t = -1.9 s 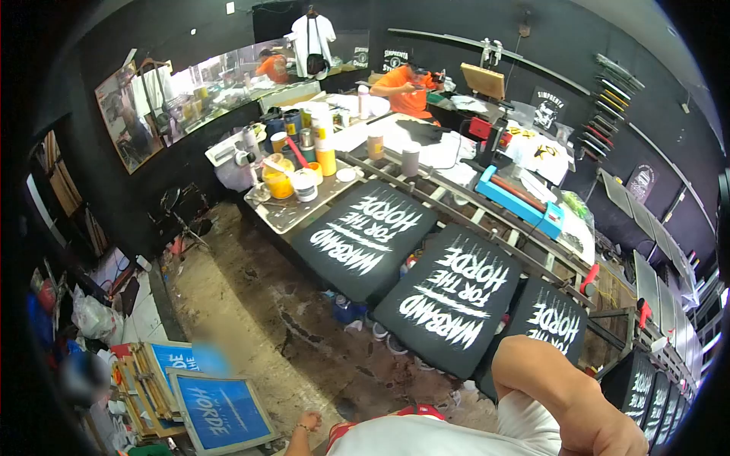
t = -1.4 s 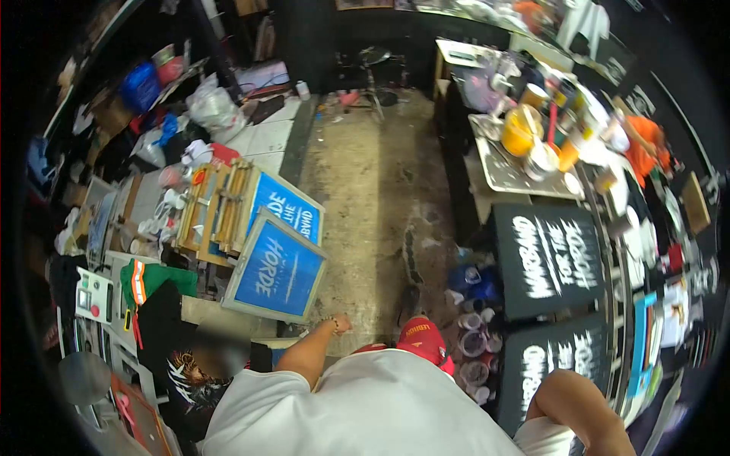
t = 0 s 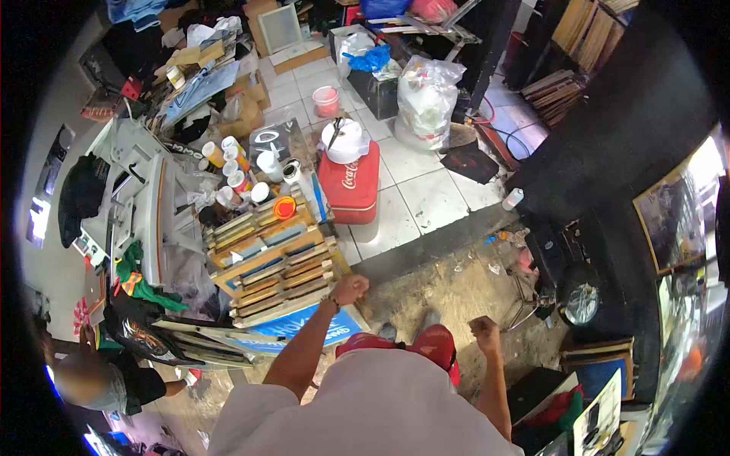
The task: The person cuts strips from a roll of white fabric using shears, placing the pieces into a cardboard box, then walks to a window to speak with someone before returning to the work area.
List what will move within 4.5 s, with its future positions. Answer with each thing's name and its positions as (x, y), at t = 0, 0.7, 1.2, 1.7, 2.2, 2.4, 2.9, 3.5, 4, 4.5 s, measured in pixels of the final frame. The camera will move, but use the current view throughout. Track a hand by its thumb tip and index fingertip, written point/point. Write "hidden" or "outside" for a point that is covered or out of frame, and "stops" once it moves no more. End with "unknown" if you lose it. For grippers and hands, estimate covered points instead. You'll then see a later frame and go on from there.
large metal shears: (334, 133) (334, 133) (334, 133) (334, 133) (334, 133) (334, 133) (334, 133) (334, 133) (362, 108) (363, 110)
white fabric strip: (346, 149) (346, 149) (346, 149) (346, 149) (346, 149) (346, 149) (346, 149) (346, 149) (352, 134) (348, 115)
left hand: (365, 286)/(366, 283) (388, 201)/(388, 205) (390, 199)/(394, 202) (343, 134)/(343, 137) (337, 93)/(341, 99) (336, 96)/(338, 101) (338, 119)/(340, 123) (336, 122)/(340, 130) (352, 106)/(361, 111) (354, 108)/(364, 114)
right hand: (472, 322)/(473, 321) (485, 148)/(487, 150) (423, 93)/(427, 93) (335, 56)/(339, 56) (307, 52)/(310, 51) (300, 52)/(303, 51) (279, 61)/(279, 59) (314, 109)/(312, 112) (347, 129)/(343, 138) (338, 127)/(337, 133)

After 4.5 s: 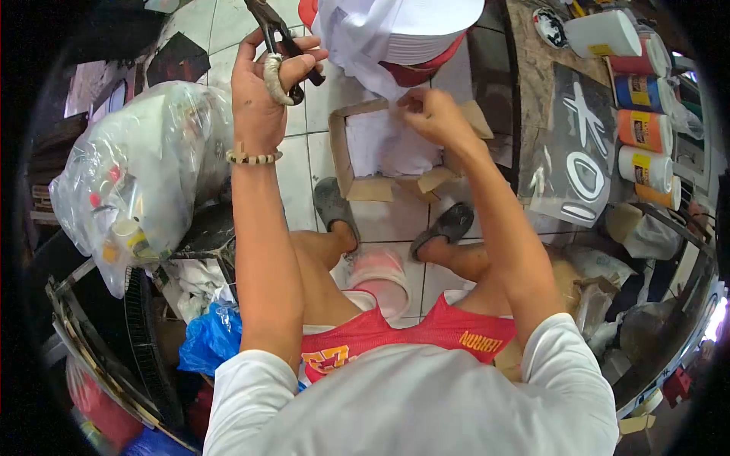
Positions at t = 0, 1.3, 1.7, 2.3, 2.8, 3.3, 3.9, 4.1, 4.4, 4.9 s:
large metal shears: (277, 36) (315, 75) (387, 128) (414, 208) (441, 211) (450, 218) (453, 232) (453, 236) (425, 212) (389, 168)
white fabric strip: (356, 43) (369, 45) (412, 150) (469, 235) (484, 237) (509, 297) (496, 331) (484, 301) (453, 229) (423, 194)
left hand: (310, 53)/(284, 28) (351, 138)/(323, 56) (383, 201)/(388, 123) (384, 254)/(405, 200) (403, 253)/(432, 206) (410, 259)/(434, 220) (421, 279)/(448, 236) (426, 279)/(453, 238) (415, 258)/(433, 205) (396, 238)/(403, 173)
right hand: (397, 104)/(406, 96) (402, 104)/(408, 97) (440, 144)/(435, 134) (474, 218)/(463, 195) (486, 215)/(482, 196) (511, 242)/(515, 227) (494, 253)/(505, 245) (484, 241)/(493, 232) (469, 209)/(477, 200) (442, 158)/(465, 146)

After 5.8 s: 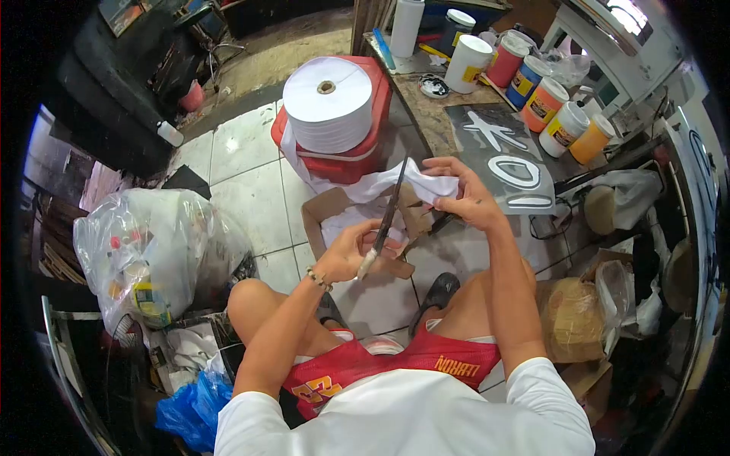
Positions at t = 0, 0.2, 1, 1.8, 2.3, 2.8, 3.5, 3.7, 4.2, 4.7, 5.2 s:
large metal shears: (386, 222) (391, 226) (387, 223) (333, 184) (392, 238) (382, 218) (390, 223) (393, 221) (389, 217) (350, 193) (337, 186)
white fabric strip: (374, 185) (379, 190) (363, 193) (347, 195) (374, 188) (377, 185) (370, 190) (372, 181) (366, 187) (361, 195) (362, 188)
left hand: (389, 263)/(392, 225) (388, 272)/(393, 230) (383, 274)/(390, 231) (350, 231)/(343, 191) (381, 274)/(399, 248) (384, 262)/(390, 222) (385, 279)/(398, 227) (388, 276)/(399, 235) (382, 271)/(390, 232) (361, 241)/(360, 202) (347, 235)/(350, 199)
right hand: (437, 197)/(430, 163) (437, 185)/(425, 177) (410, 189)/(391, 182) (363, 215)/(371, 197) (445, 134)/(444, 139) (444, 179)/(446, 152) (411, 189)/(403, 186) (414, 182)/(398, 170) (409, 189)/(393, 180) (380, 207)/(382, 195) (383, 167)/(399, 161)

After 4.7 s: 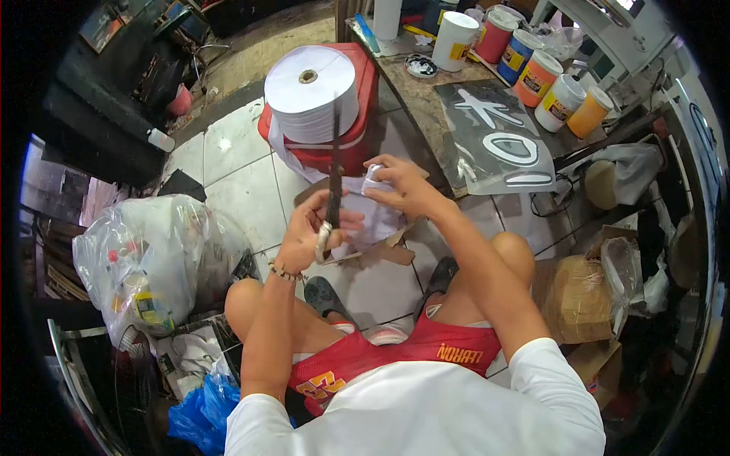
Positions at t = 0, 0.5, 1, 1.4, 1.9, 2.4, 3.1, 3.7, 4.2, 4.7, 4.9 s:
large metal shears: (335, 182) (322, 176) (385, 211) (371, 205) (378, 208) (373, 223) (353, 212) (301, 177) (379, 217) (370, 210) (380, 215)
white fabric strip: (349, 184) (349, 176) (351, 174) (357, 170) (359, 174) (322, 197) (313, 202) (334, 186) (348, 183) (354, 161) (362, 169)
left hand: (350, 232)/(347, 191) (335, 227)/(338, 189) (385, 261)/(394, 222) (373, 256)/(377, 213) (377, 267)/(387, 216) (373, 269)/(384, 222) (353, 239)/(357, 197) (319, 222)/(318, 183) (381, 260)/(389, 221) (370, 256)/(379, 211) (372, 264)/(385, 220)
right hand: (369, 195)/(371, 182) (370, 153)/(386, 145) (425, 156)/(434, 134) (425, 184)/(409, 145) (397, 179)/(388, 178) (384, 178)/(367, 180) (375, 184)/(362, 184) (360, 166)/(373, 157) (423, 153)/(438, 135) (427, 184)/(416, 144) (417, 176)/(409, 163)

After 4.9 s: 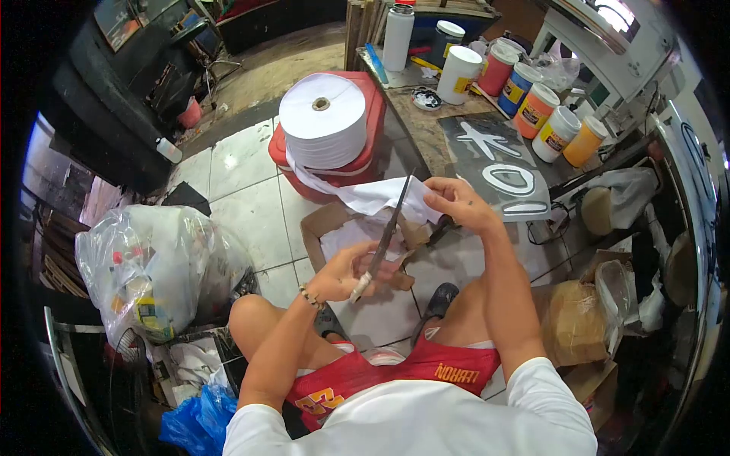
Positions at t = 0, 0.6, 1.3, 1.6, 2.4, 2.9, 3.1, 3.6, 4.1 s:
large metal shears: (386, 239) (386, 238) (379, 236) (380, 233) (312, 201) (390, 247) (377, 238) (380, 241) (383, 238)
white fabric strip: (372, 196) (359, 206) (345, 214) (353, 206) (348, 205) (369, 190) (366, 191) (372, 188) (362, 193)
left hand: (377, 285)/(390, 244) (382, 293)/(392, 243) (374, 288)/(388, 242) (377, 285)/(390, 242) (333, 244)/(329, 203) (387, 289)/(395, 251) (380, 278)/(385, 235) (377, 281)/(386, 244) (379, 290)/(389, 239)
right hand: (422, 204)/(414, 192) (405, 208)/(397, 204) (392, 208)/(380, 209) (394, 211)/(382, 210) (366, 197)/(377, 188) (429, 182)/(435, 169) (422, 208)/(423, 188) (415, 204)/(405, 199) (403, 219)/(384, 209)

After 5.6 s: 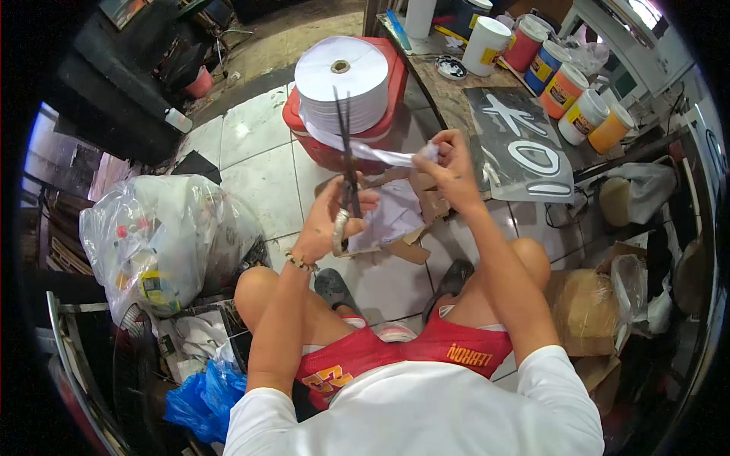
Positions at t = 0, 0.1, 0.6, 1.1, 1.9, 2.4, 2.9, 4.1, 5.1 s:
large metal shears: (348, 173) (362, 183) (322, 159) (265, 152) (285, 156) (293, 157) (262, 39) (143, 25) (322, 28)
white fabric strip: (386, 156) (389, 150) (364, 171) outside (439, 115) (518, 287) (512, 263) (335, 143) (381, 151)
left hand: (368, 222)/(360, 172) (378, 230)/(372, 179) (351, 204)/(335, 160) (295, 181)/(285, 148) unknown
right hand: (414, 159)/(429, 142) (427, 157)/(436, 137) (392, 164)/(392, 174) outside unknown

